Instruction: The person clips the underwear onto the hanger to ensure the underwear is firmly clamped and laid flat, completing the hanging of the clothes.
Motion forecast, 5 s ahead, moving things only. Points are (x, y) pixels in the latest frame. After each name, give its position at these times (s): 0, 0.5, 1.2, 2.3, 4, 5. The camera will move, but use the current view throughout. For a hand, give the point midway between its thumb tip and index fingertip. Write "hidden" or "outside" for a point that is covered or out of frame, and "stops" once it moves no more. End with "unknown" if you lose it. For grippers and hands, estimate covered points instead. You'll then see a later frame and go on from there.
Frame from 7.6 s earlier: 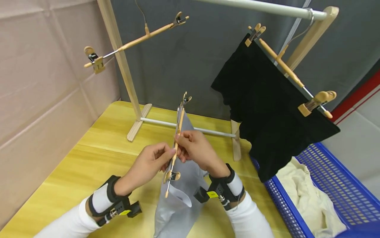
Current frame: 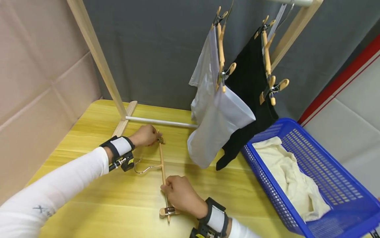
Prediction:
left hand: (157, 140) (156, 141) (154, 140) (212, 209) (271, 207) unknown
right hand: (165, 191) (156, 187) (161, 171) (283, 194) unknown

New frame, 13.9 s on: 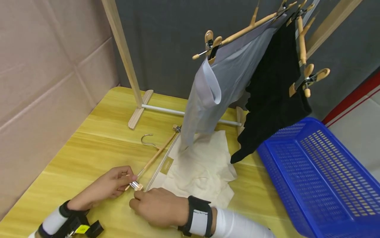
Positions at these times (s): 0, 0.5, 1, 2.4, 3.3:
wooden clip hanger: (158, 154) (158, 153) (158, 153) (161, 161) (131, 97)
cream underwear: (195, 173) (194, 174) (193, 174) (194, 177) (126, 143)
left hand: (134, 183) (133, 180) (133, 178) (150, 177) (116, 124)
right hand: (139, 212) (130, 214) (127, 213) (121, 226) (145, 226)

